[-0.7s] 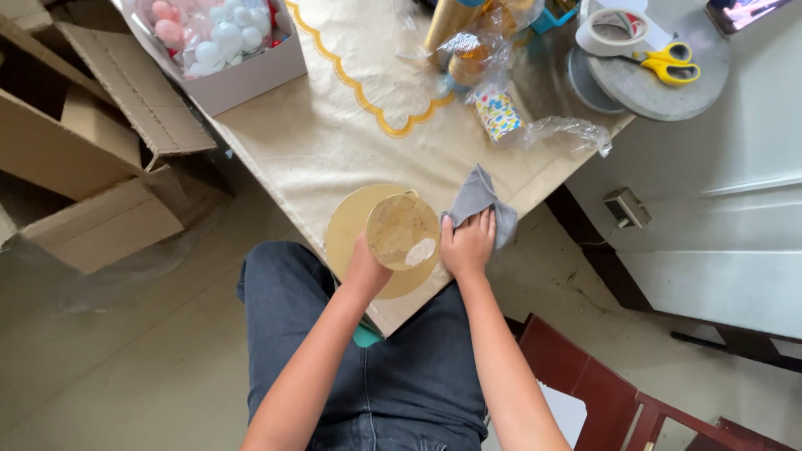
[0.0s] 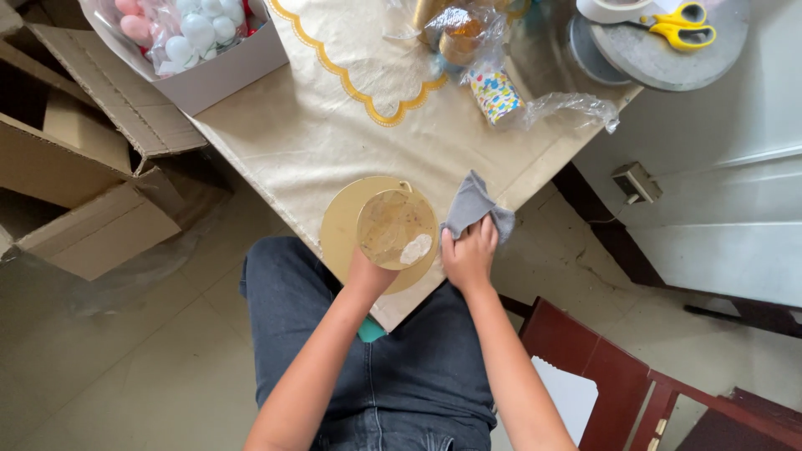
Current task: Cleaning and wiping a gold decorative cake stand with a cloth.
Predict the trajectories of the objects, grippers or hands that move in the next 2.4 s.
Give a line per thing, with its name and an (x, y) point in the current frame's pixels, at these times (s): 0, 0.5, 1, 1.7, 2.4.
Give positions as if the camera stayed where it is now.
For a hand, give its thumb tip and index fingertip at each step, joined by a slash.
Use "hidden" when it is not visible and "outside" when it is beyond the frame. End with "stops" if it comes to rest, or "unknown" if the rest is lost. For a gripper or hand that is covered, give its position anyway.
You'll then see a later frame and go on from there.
gold two-tier cake stand: (386, 232) (395, 232) (377, 260) (148, 398) (272, 327)
gray cloth: (476, 209) (494, 193) (497, 194) (344, 189) (504, 174)
left hand: (415, 247)/(409, 212) (436, 233)/(418, 181) (412, 207)/(407, 233) (102, 339)/(152, 372) (289, 266)/(295, 311)
right hand: (444, 234)/(458, 207) (458, 213)/(476, 194) (459, 214)/(479, 196) (303, 223)/(318, 200) (469, 188)/(490, 160)

